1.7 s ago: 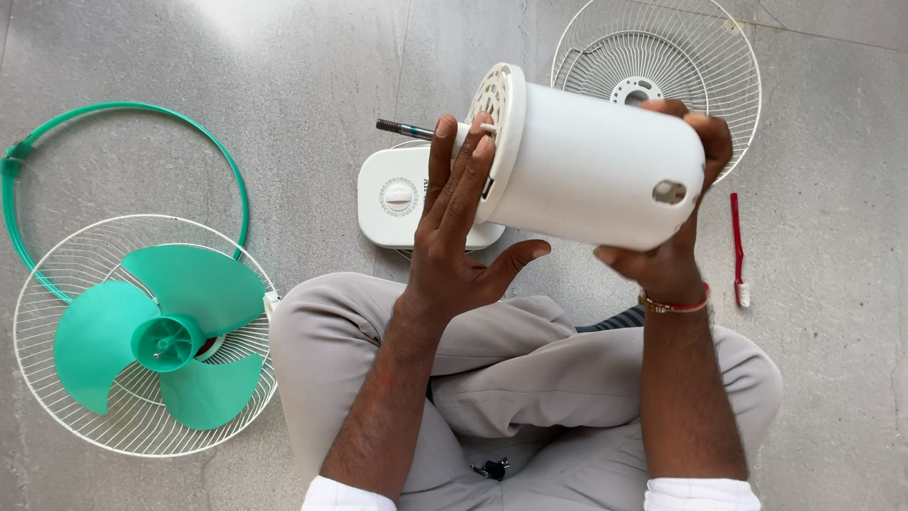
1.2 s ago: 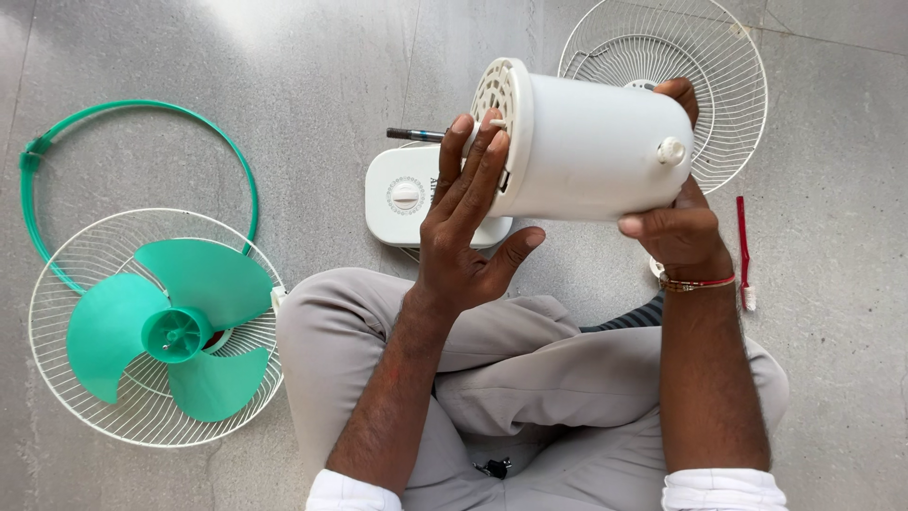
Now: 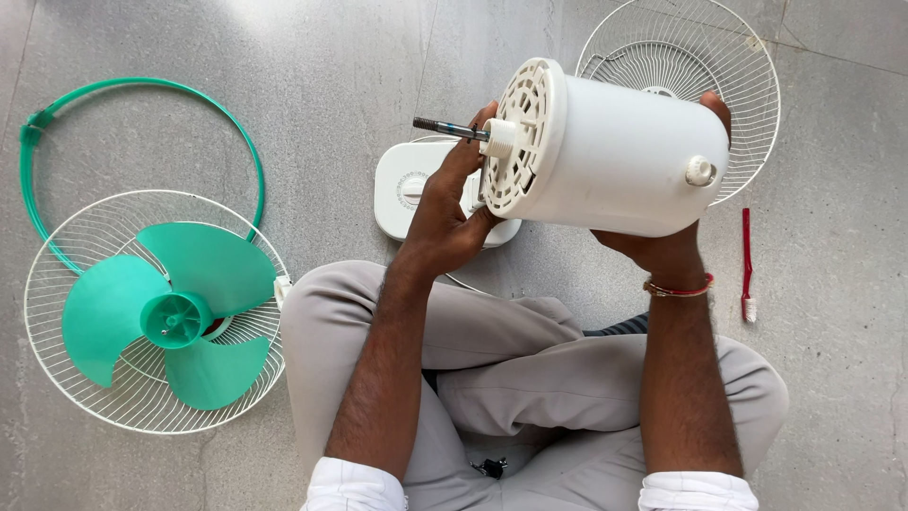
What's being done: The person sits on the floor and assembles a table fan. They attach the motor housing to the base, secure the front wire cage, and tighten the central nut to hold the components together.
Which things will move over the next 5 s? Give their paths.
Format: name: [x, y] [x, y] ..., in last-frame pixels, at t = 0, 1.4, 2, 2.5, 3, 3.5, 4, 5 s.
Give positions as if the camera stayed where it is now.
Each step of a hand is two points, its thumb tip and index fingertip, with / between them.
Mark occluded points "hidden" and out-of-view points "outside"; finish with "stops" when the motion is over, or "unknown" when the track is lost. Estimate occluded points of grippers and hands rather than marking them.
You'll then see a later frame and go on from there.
white table fan body with motor housing and base: [582, 156] [589, 159] [591, 162] [589, 172] [589, 177] [593, 168] [592, 168] [608, 175]
left hand: [515, 203]/[495, 118] [524, 224]/[494, 125] [525, 264]/[505, 95] [540, 257]/[512, 101] [537, 274]/[500, 104] [524, 241]/[501, 134] [522, 267]/[509, 130] [561, 253]/[544, 133]
right hand: [613, 220]/[671, 113] [598, 219]/[602, 175] [658, 241]/[689, 100] [649, 241]/[684, 102] [657, 237]/[671, 99] [654, 222]/[634, 117] [680, 221]/[636, 128] [642, 246]/[704, 108]

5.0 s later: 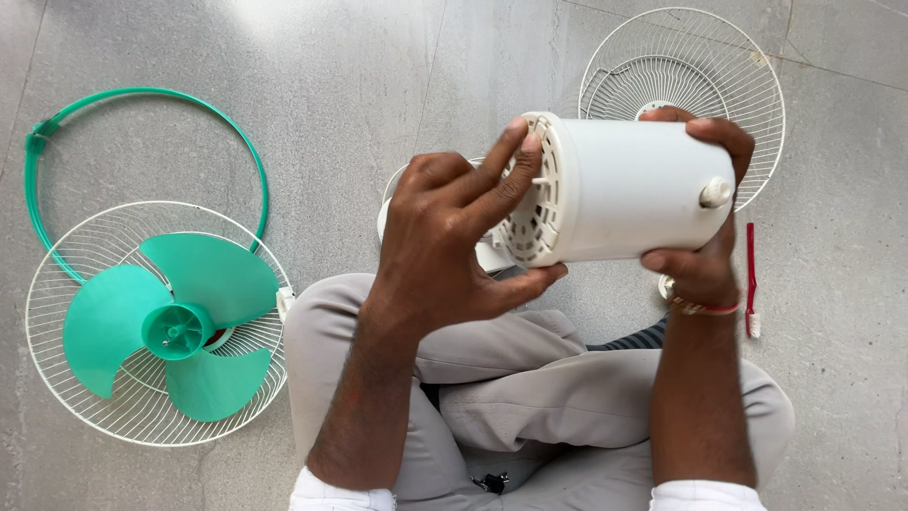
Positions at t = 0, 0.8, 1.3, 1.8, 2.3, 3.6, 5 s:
white table fan body with motor housing and base: [603, 192] [587, 187] [579, 187] [572, 189] [589, 168] [604, 170] [615, 154]
left hand: [557, 267]/[541, 151] [515, 241]/[511, 124] [488, 234]/[478, 136] [509, 256]/[488, 165] [475, 182]/[481, 176] [494, 187]/[499, 154] [504, 163]/[507, 141]
right hand: [637, 261]/[697, 128] [763, 166]/[674, 111] [799, 166]/[720, 110] [776, 213]/[721, 114] [722, 168]/[654, 131] [635, 196]/[609, 153] [569, 208]/[577, 175]

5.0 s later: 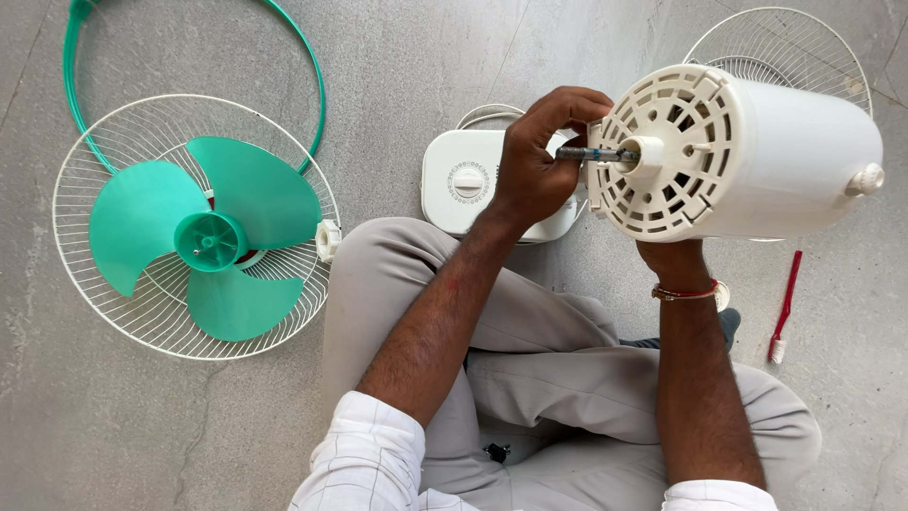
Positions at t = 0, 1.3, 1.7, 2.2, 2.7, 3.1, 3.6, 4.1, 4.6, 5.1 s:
white table fan body with motor housing and base: [702, 159] [711, 199] [733, 228] [742, 228] [734, 216] [726, 173] [720, 172] [716, 182] [706, 175] [694, 175]
left hand: [589, 142]/[608, 119] [597, 199]/[598, 169] [624, 225]/[638, 185] [642, 207]/[663, 184] [623, 184]/[653, 155] [621, 179]/[636, 111] [620, 185]/[637, 124] [640, 238]/[659, 114] [647, 229]/[664, 100] [578, 124]/[589, 112]
right hand: [627, 206]/[644, 173] [892, 195]/[825, 124] [889, 203]/[827, 130] [906, 222]/[847, 140] [896, 231]/[849, 143] [881, 250]/[845, 157] [868, 252]/[831, 153] [851, 256]/[832, 155] [801, 247]/[820, 151] [695, 279]/[826, 167]

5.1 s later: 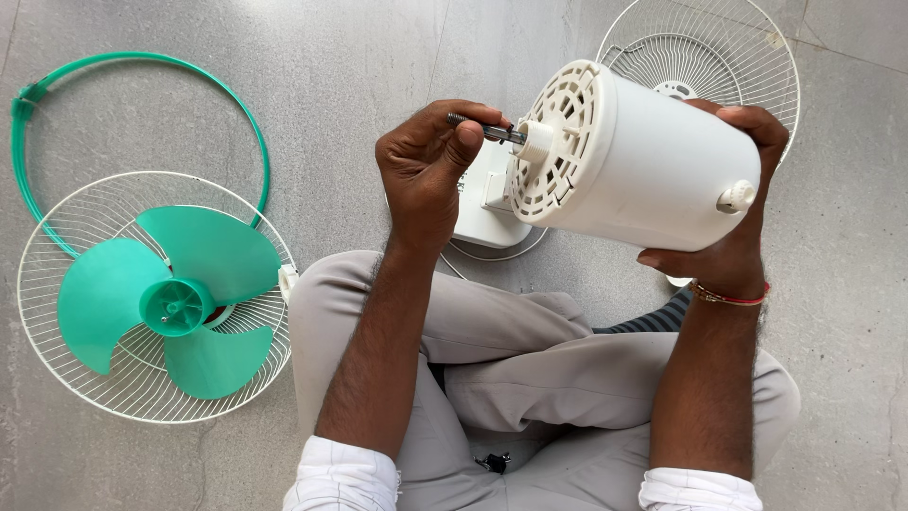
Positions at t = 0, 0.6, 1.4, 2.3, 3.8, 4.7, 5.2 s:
white table fan body with motor housing and base: [603, 159] [599, 150] [561, 131] [546, 116] [553, 171] [576, 216] [571, 215]
left hand: [476, 133]/[489, 118] [483, 136]/[483, 111] [529, 201]/[521, 172] [538, 170]/[529, 159] [463, 149]/[466, 141] [486, 195]/[493, 196] [482, 198]/[493, 198]
right hand: [635, 258]/[731, 126] [620, 255]/[642, 161] [796, 238]/[837, 214] [692, 427]/[693, 436] [651, 206]/[646, 217] [650, 199]/[645, 196] [645, 181]/[631, 203]

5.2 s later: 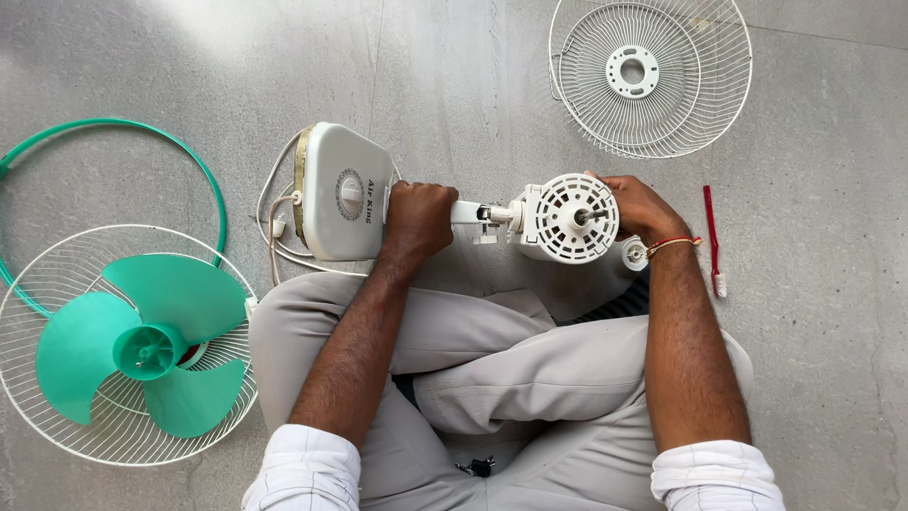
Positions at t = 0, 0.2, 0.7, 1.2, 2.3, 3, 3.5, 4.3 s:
white wire fan guard with open hub: [640, 67] [640, 67] [640, 67] [640, 67] [640, 67] [640, 67] [640, 67] [722, 35]
gray-brown cleaning rag: hidden hidden hidden [699, 120] [499, 219] [538, 226] [455, 228] [454, 197]
left hand: [437, 212]/[447, 210] [436, 212]/[447, 209] [436, 217]/[451, 211] [495, 201]/[501, 155] [496, 220]/[492, 218] [545, 220]/[545, 210] [456, 212]/[451, 210] [459, 133]/[472, 132]
right hand: [588, 174]/[582, 197] [586, 178]/[582, 194] [588, 197]/[592, 189] [663, 123]/[701, 88] [537, 178]/[531, 167] [547, 167]/[536, 150] [758, 131]/[767, 130] [756, 115]/[746, 86]

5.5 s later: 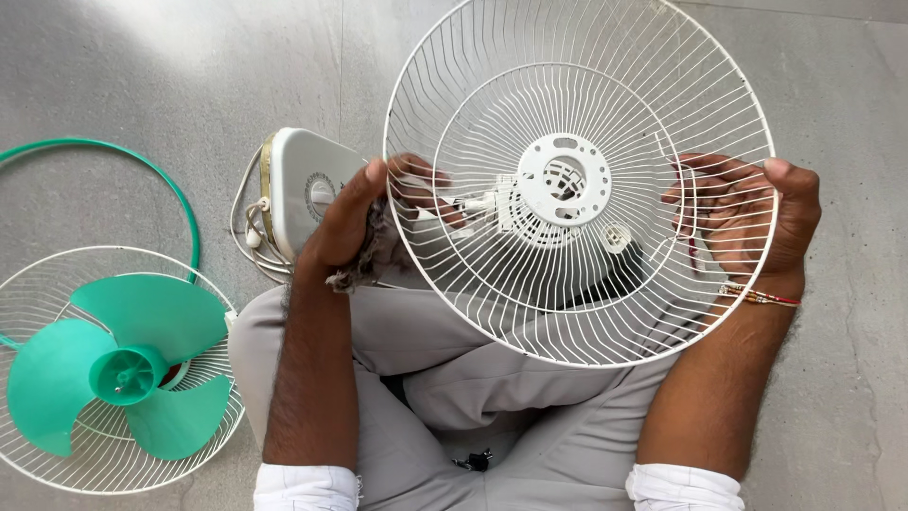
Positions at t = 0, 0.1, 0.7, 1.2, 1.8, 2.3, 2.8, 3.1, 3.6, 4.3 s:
white wire fan guard with open hub: [569, 177] [564, 182] [556, 201] [552, 202] stops
gray-brown cleaning rag: [369, 248] [372, 257] [401, 277] [405, 280] [404, 278] [403, 275] [401, 269] stops
left hand: [388, 170]/[439, 173] [402, 164]/[439, 170] [420, 180]/[442, 199] [435, 183]/[443, 206] [435, 183]/[430, 190] [438, 188]/[423, 194] [433, 192]/[421, 192] [429, 186]/[421, 192] stops
right hand: [772, 164]/[688, 163] [760, 173]/[686, 167] [702, 193]/[667, 186] [686, 198]/[658, 190] [679, 201]/[654, 192] stops

